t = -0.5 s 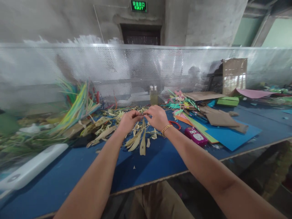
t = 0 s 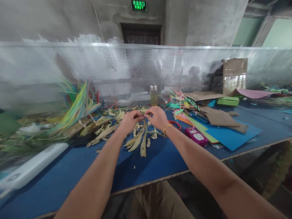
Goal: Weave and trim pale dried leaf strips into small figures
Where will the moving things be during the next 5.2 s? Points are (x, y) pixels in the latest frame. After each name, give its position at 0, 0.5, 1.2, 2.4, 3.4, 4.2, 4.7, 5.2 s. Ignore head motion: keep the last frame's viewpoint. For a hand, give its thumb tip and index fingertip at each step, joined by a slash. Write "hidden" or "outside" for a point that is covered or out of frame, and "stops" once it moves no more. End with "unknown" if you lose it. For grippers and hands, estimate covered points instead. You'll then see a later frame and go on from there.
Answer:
left hand: (143, 118)/(142, 119) (143, 118)/(139, 119) (143, 117)/(142, 116) (141, 115)/(141, 116) (142, 115)/(142, 117) (141, 113)/(141, 115) stops

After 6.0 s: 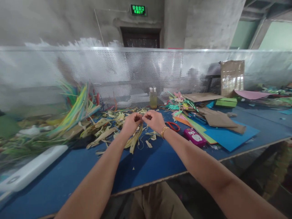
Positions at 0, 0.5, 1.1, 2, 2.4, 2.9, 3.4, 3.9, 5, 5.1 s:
tied bundle of pale dried leaves: (136, 136) (137, 136) (138, 136) (135, 135) (136, 136) (138, 136) (137, 135) (141, 132) (138, 136) (138, 136)
left hand: (142, 120)/(142, 119) (143, 120)/(142, 120) (143, 120)/(142, 121) (142, 121)/(142, 119) (142, 118)/(143, 118) (140, 118)/(141, 118) (140, 117)/(141, 118) (138, 118)/(138, 122) (140, 114)/(138, 119) (140, 115)/(139, 119)
right hand: (144, 118)/(145, 120) (146, 118)/(142, 111) (145, 118)/(146, 119) (145, 119)/(144, 120) (145, 119)/(145, 120) (144, 118)/(143, 117) (144, 117)/(143, 117) (149, 113)/(148, 115) (148, 115)/(147, 117) (148, 116)/(147, 117)

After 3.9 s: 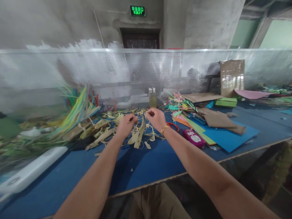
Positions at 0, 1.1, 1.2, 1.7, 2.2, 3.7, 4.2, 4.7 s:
left hand: (137, 119)/(137, 123) (138, 115)/(137, 120) (138, 116)/(138, 120) (143, 121)/(141, 120) (144, 121)/(142, 121) (142, 120)/(139, 120) (140, 120)/(141, 119) (141, 118)/(141, 117)
right hand: (147, 114)/(147, 116) (147, 116)/(146, 117) (147, 117)/(146, 118) (141, 118)/(142, 119) (143, 117)/(141, 117) (143, 119)/(143, 120) (144, 117)/(140, 114) (144, 118)/(143, 118)

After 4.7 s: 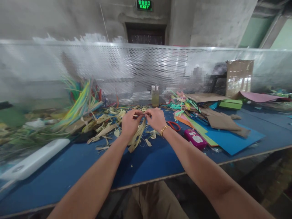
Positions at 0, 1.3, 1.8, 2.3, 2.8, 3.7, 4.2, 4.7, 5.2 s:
tied bundle of pale dried leaves: (139, 134) (138, 129) (139, 131) (140, 130) (135, 130) (138, 132) (144, 130) (146, 129) (147, 128)
left hand: (143, 116)/(143, 114) (139, 116)/(139, 115) (143, 117)/(144, 117) (143, 116)/(143, 117) (142, 114)/(139, 119) (138, 110)/(137, 114) (141, 112)/(137, 110) (140, 111)/(138, 115) (139, 109)/(137, 103)
right hand: (146, 116)/(145, 115) (148, 111)/(147, 110) (151, 112)/(144, 108) (147, 114)/(148, 115) (147, 114)/(148, 115) (149, 110)/(150, 109) (142, 116)/(143, 117) (143, 113)/(145, 115) (143, 112)/(144, 113)

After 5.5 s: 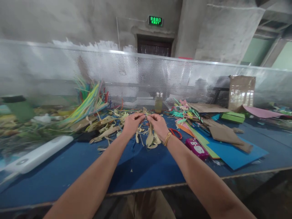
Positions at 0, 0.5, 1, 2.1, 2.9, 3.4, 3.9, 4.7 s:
red and yellow handled scissors: (176, 134) (176, 134) (176, 134) (169, 133) (166, 132) (162, 127) (161, 126) (160, 124)
left hand: (146, 117)/(146, 116) (143, 117)/(143, 116) (145, 118)/(144, 119) (140, 118)/(139, 117) (142, 119)/(139, 119) (143, 120)/(140, 120) (144, 120)/(140, 121) (141, 119)/(138, 119)
right hand: (148, 117)/(148, 118) (147, 117)/(149, 115) (151, 117)/(152, 114) (169, 134)/(171, 132) (161, 131)/(162, 135) (157, 130)/(162, 131) (156, 127)/(160, 130) (158, 121)/(156, 126)

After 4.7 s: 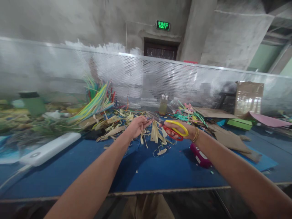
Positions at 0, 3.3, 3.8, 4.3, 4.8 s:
tied bundle of pale dried leaves: (155, 130) (175, 113) (174, 117) (171, 117) (148, 110)
red and yellow handled scissors: (168, 127) (190, 136) stops
pile of dried leaf scraps: (124, 122) hidden (136, 125) (138, 119) (127, 118)
right hand: (165, 123)/(162, 128) (178, 122)/(178, 123) (177, 125)/(177, 126) (172, 126)/(172, 127) (154, 119)/(153, 118)

